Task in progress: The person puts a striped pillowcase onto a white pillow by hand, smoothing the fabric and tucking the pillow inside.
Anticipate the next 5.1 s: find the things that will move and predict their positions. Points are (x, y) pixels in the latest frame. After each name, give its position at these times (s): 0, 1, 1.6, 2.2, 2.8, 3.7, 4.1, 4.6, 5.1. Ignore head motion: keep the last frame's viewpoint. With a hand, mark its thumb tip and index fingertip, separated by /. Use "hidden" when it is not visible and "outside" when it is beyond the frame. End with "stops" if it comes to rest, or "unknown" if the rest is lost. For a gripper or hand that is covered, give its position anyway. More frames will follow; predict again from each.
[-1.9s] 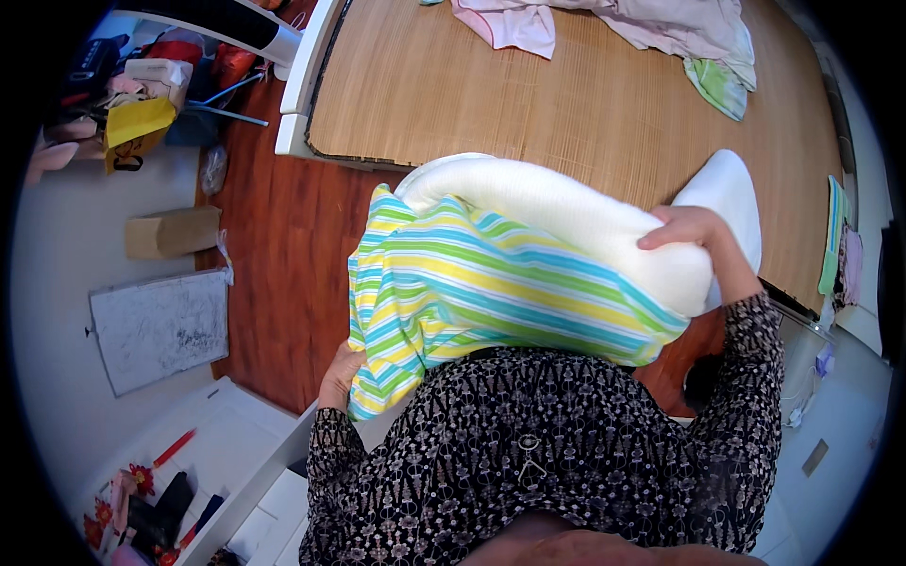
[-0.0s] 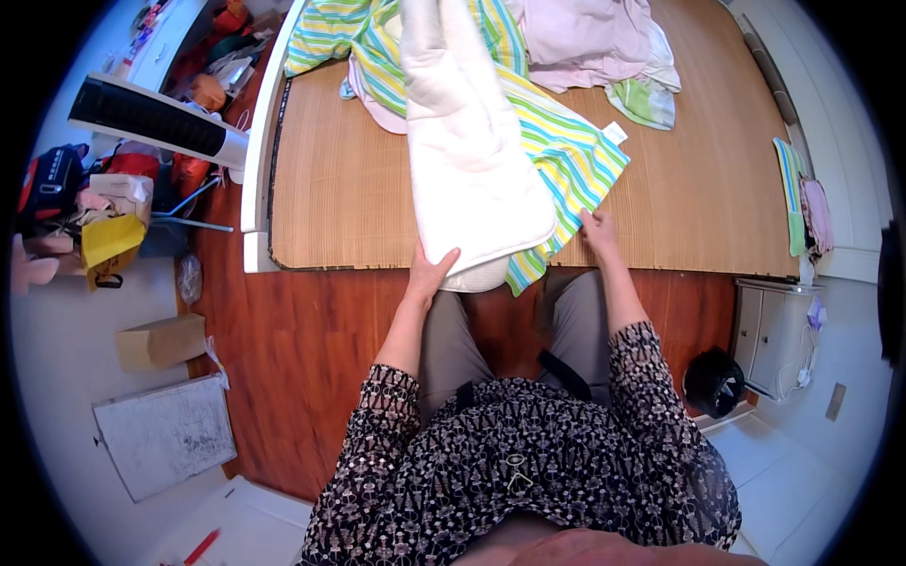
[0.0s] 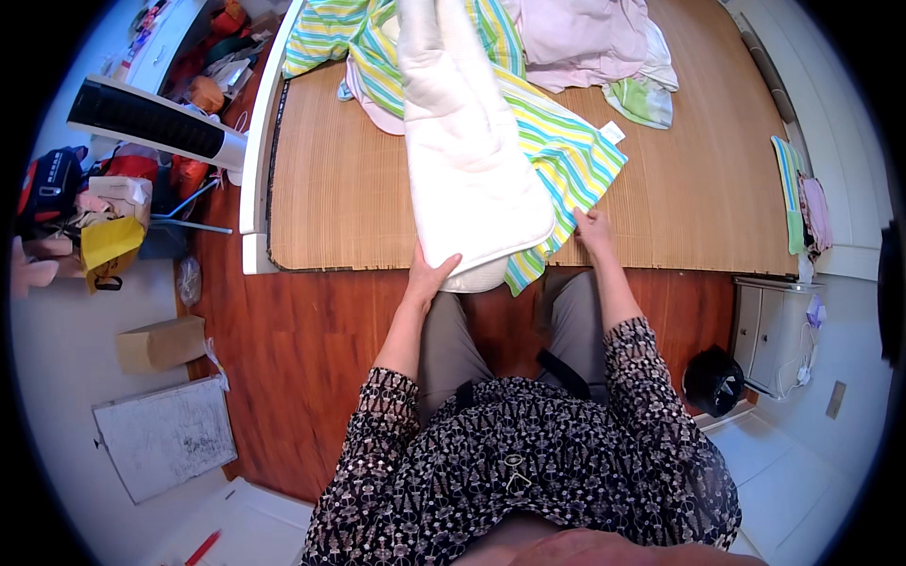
striped pillowcase: (552, 150) (378, 114) (393, 105) (408, 107) (368, 58) (409, 153) (395, 140) (430, 159) (330, 53)
white pillow: (464, 149) (468, 118) (478, 95) (503, 102) (448, 124) (505, 99) (493, 103) (466, 85) (423, 154)
left hand: (455, 253)/(436, 238) (485, 284)/(478, 251) (442, 225)/(435, 214) (391, 251)/(390, 230) (479, 284)/(474, 252) (485, 245)/(468, 192) (452, 217)/(447, 207) (417, 164)/(429, 151) (378, 234)/(391, 207)
right hand: (574, 208)/(575, 215) (496, 273)/(495, 267) (509, 217)/(519, 192) (648, 159)/(630, 133) (441, 256)/(425, 233) (666, 175)/(646, 144) (597, 152)/(571, 124) (488, 92)/(451, 75) (426, 328)/(405, 319)

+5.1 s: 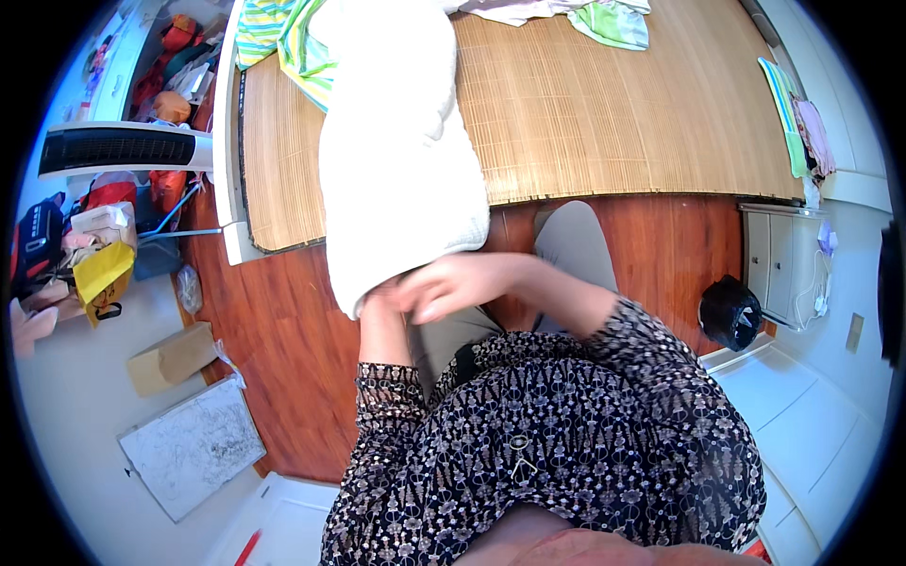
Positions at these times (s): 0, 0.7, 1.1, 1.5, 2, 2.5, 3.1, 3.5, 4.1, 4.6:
striped pillowcase: (300, 59) (384, 141) (362, 159) (414, 151) (347, 64) (336, 66) (332, 82) (363, 100) (394, 133) (417, 155)
white pillow: (396, 134) (369, 91) (349, 84) (348, 87) (443, 148) (422, 146) (464, 125) (501, 75) (514, 90) (565, 74)
left hand: (363, 223)/(374, 194) (320, 237)/(329, 202) (283, 227)/(291, 192) (248, 232)/(269, 197) (381, 269)/(395, 253) (468, 274)/(462, 252) (515, 258)/(502, 222) (491, 239)/(476, 221) (457, 158)/(461, 180) (368, 170)/(374, 159)
right hand: (423, 312)/(403, 306) (356, 233)/(343, 182) (420, 224)/(411, 185) (539, 186)/(519, 173) (600, 281)/(599, 277) (495, 219)/(489, 226) (627, 94)/(616, 77) (599, 201)/(584, 162) (621, 212)/(619, 187) (728, 115)/(718, 99)

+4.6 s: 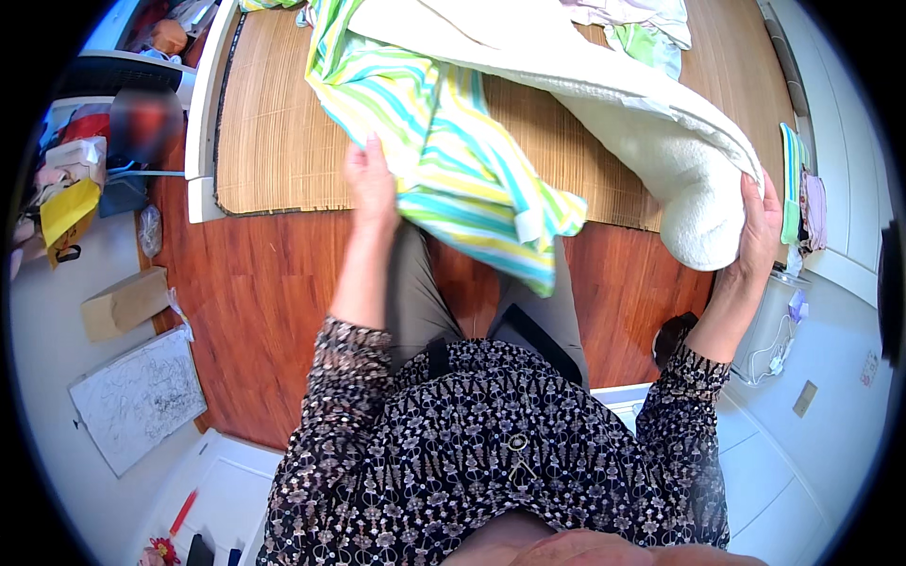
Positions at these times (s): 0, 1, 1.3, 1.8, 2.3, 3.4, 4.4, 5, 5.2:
striped pillowcase: (425, 127) (360, 124) (407, 157) (431, 163) (434, 168) (436, 183) (415, 174) (389, 126) (372, 106)
white pillow: (602, 88) (546, 85) (512, 85) (545, 71) (520, 77) (520, 77) (520, 77) (529, 85) (523, 68)
left hand: (374, 135)/(381, 124) (403, 118)/(395, 100) (409, 107)/(397, 81) (442, 131)/(428, 74) (430, 110)/(433, 73) (429, 81)/(435, 84) (424, 88)/(425, 76) (429, 181)/(412, 173) (408, 167)/(399, 173)
right hand: (745, 173)/(739, 155) (695, 169)/(684, 152) (624, 191)/(629, 150) (480, 65)/(492, 38) (464, 90)/(460, 85) (433, 85)/(436, 92) (459, 296)/(455, 290) (536, 220)/(565, 180) (529, 189)/(546, 161)

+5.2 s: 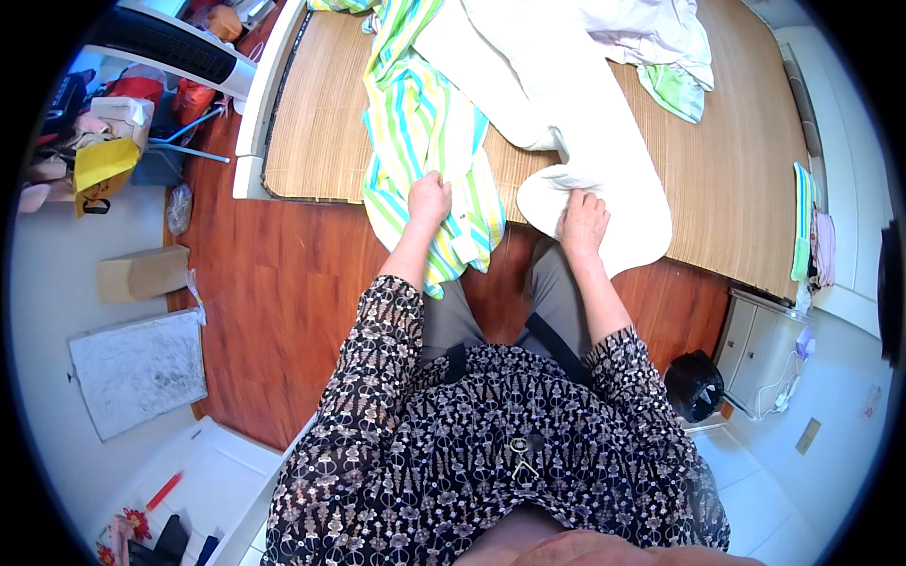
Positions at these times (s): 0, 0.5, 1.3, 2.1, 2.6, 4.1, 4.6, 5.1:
striped pillowcase: (422, 120) (416, 104) (409, 114) (382, 98) (370, 105) (441, 132) (449, 146) (454, 173)
white pillow: (566, 99) (554, 79) (580, 127) (476, 98) (464, 106) (541, 153) (584, 240) (545, 142)
left hand: (448, 183)/(439, 188) (453, 158)/(443, 165) (416, 175)/(420, 165) (444, 226)/(448, 202) (444, 226)/(442, 212) (480, 221)/(457, 210) (584, 155)/(580, 179) (595, 209)/(590, 209)
right hand: (560, 218)/(578, 193) (576, 196)/(579, 176) (728, 238)/(701, 181) (497, 185)/(481, 164) (491, 202)/(469, 156) (483, 244)/(457, 236) (479, 232)/(459, 226) (472, 254)/(452, 245)

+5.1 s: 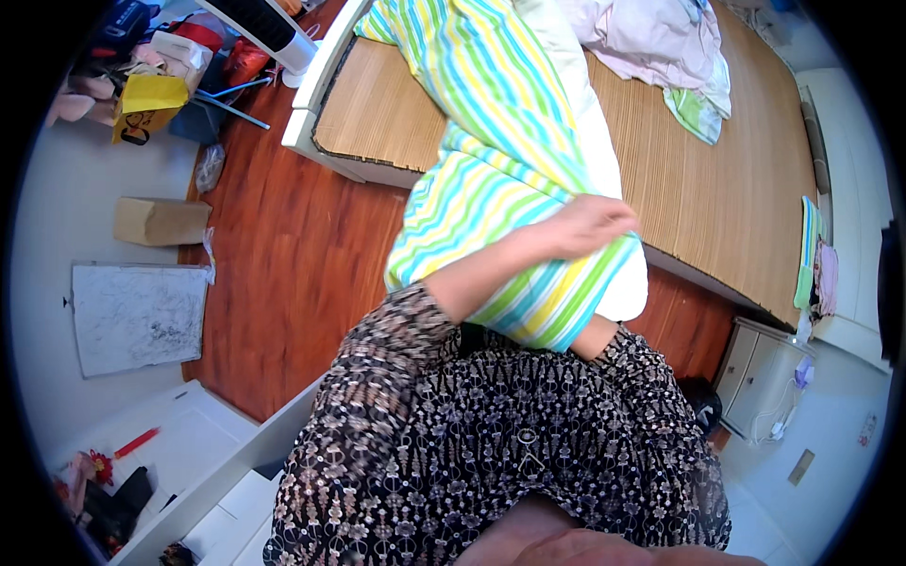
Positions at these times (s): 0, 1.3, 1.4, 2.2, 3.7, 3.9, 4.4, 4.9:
striped pillowcase: (503, 170) (488, 164) (489, 167) (491, 190) (463, 172) (470, 169) (471, 151) (491, 57)
white pillow: (595, 149) (557, 107) (553, 102) (566, 142) (567, 186) (572, 188) (546, 170) (469, 151)
left hand: (630, 223)/(625, 224) (539, 289)/(526, 291) (548, 298)/(531, 301) (509, 251)/(493, 253) (369, 297)/(371, 294) (364, 285)/(348, 277) (506, 292)/(491, 238) (379, 215)/(378, 189)
right hand: (506, 253)/(487, 242) (567, 197)/(551, 177) (566, 199)/(551, 179) (487, 297)/(473, 279) (575, 260)/(580, 245) (607, 255)/(623, 248) (545, 183)/(547, 146) (509, 220)/(506, 226)

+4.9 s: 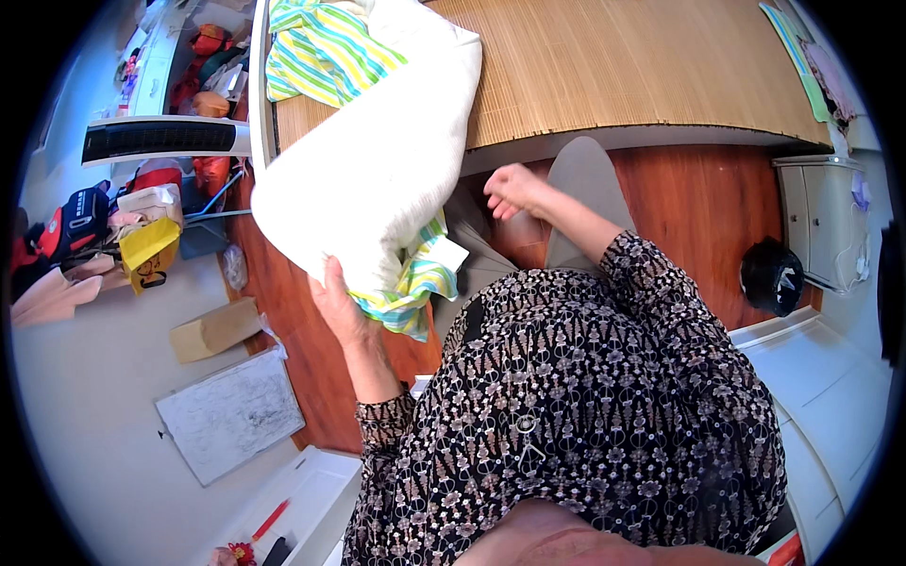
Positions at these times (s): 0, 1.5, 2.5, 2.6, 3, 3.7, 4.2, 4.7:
striped pillowcase: (340, 68) (350, 125) (357, 127) (358, 127) (391, 162) (393, 176) (415, 180) (418, 171)
white pillow: (382, 156) (444, 176) (438, 135) (440, 125) (463, 139) (454, 137) (472, 126) (465, 98)
left hand: (334, 259)/(327, 235) (353, 375)/(360, 350) (342, 258)/(330, 235) (375, 262)/(369, 236) (464, 278)/(463, 240) (476, 268)/(472, 233) (484, 258)/(471, 262) (473, 181)/(476, 184)
right hand: (483, 184)/(483, 190) (482, 35)/(485, 45) (548, 143)/(528, 135) (527, 160)/(506, 150) (533, 169)/(513, 157) (574, 162)/(554, 159) (548, 202)/(559, 201) (558, 231)/(539, 219)

